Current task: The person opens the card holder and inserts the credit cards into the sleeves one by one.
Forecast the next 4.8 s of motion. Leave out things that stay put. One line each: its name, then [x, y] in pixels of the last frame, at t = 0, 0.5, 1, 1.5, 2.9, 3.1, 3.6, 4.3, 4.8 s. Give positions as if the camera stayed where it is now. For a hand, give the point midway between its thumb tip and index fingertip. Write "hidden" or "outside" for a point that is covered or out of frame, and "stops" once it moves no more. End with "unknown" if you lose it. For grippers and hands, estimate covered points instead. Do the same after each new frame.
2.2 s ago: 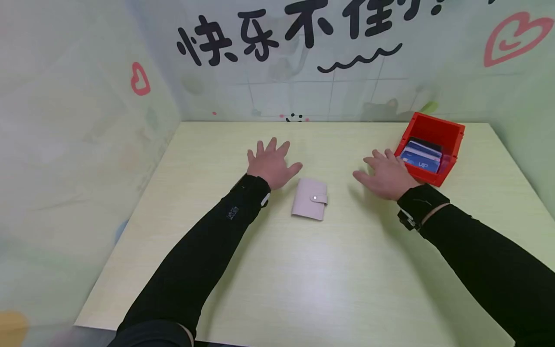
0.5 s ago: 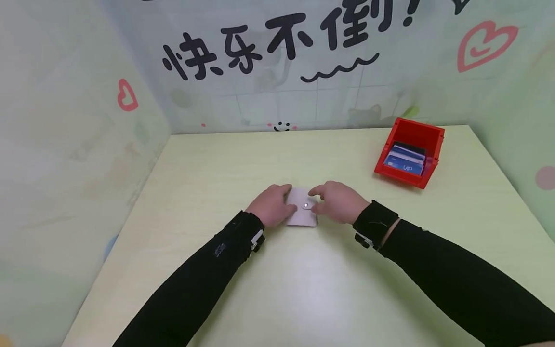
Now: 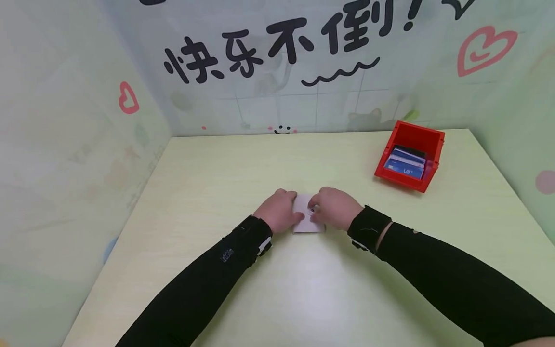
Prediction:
left hand: [295, 205] [296, 207] [296, 209] [296, 208] [296, 200] [290, 199] [280, 205] [284, 217] [285, 217]
right hand: [305, 214] [308, 212] [307, 212] [317, 210] [317, 209] [317, 212] [321, 220] [318, 218] [345, 182]

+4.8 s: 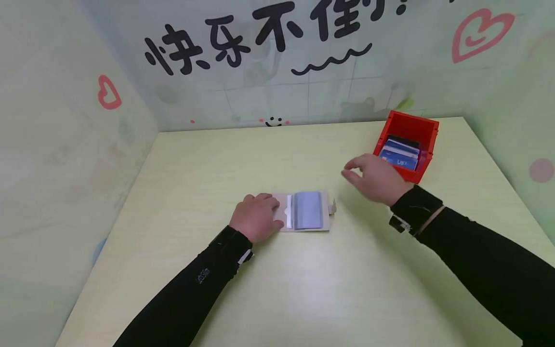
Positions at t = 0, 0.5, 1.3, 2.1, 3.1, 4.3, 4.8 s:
pale pink card holder: [299, 212] [299, 213] [299, 212] [301, 212] hidden [306, 215] [311, 224]
blue VIP credit card: [400, 161] [400, 161] [389, 155] [388, 155] [391, 149] [341, 180] [312, 205]
right hand: [338, 175] [382, 156] [388, 161] [388, 160] [385, 154] [338, 159] [310, 184]

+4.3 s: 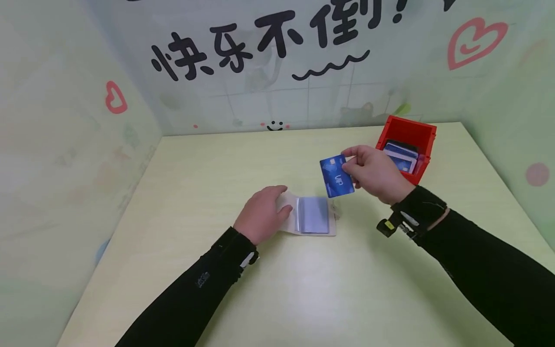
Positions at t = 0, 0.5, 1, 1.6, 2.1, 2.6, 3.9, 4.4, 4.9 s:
blue VIP credit card: [336, 176] [308, 200] [294, 207] [292, 211] [296, 213] [298, 213] [314, 214] [316, 215] [320, 214]
left hand: [286, 197] [294, 193] [284, 196] [283, 201] [286, 204] [289, 204] [300, 210] [309, 218] [315, 216]
right hand: [337, 160] [310, 185] [314, 211] [317, 215] [317, 216] [317, 216] [319, 213] [318, 212] [320, 207]

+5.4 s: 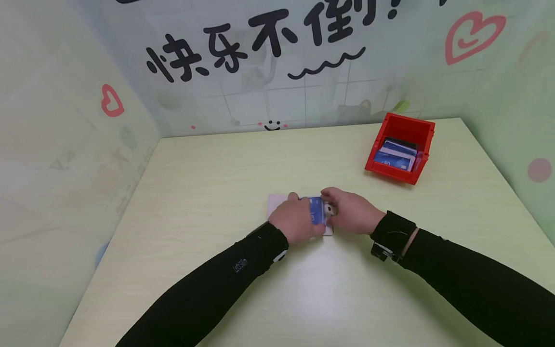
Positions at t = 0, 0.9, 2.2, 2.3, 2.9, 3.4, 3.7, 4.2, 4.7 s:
blue VIP credit card: [317, 211] [301, 199] [283, 213] [283, 213] [289, 212] [293, 213] stops
blue VIP credit card: [392, 161] [392, 161] [392, 161] [392, 161] [392, 161] [385, 152] stops
left hand: [312, 217] [297, 212] [275, 207] [275, 207] [281, 209] [284, 210] stops
right hand: [318, 205] [315, 209] [321, 209] [326, 202] [381, 156] [386, 159] stops

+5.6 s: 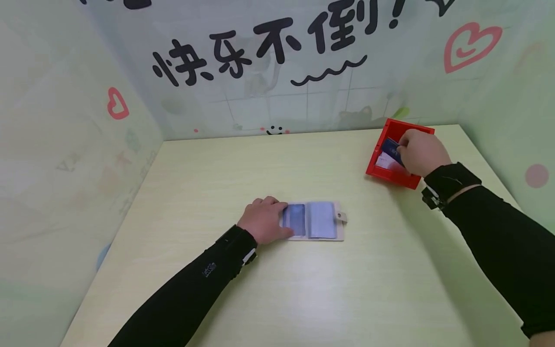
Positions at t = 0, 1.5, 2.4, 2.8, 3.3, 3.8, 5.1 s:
pale pink card holder: [310, 221] [307, 222] [303, 222] stops
blue VIP credit card: [393, 150] [318, 213] [312, 217] [310, 216] [308, 216] [305, 217] [294, 218]
right hand: [390, 151] [315, 204] [309, 209] [306, 216] [303, 219] [299, 223] [298, 228]

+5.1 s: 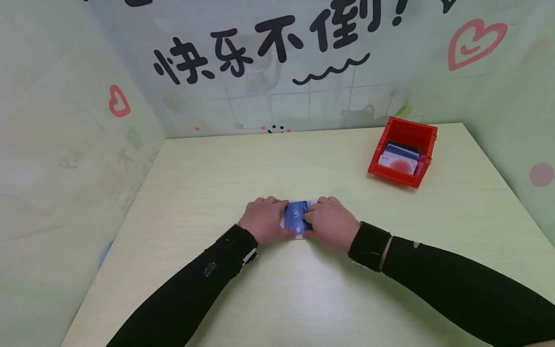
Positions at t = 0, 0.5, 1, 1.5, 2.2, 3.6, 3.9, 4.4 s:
right hand: [300, 228] [296, 224] [300, 219] [348, 176] [390, 164] [390, 166] [392, 166] [392, 162]

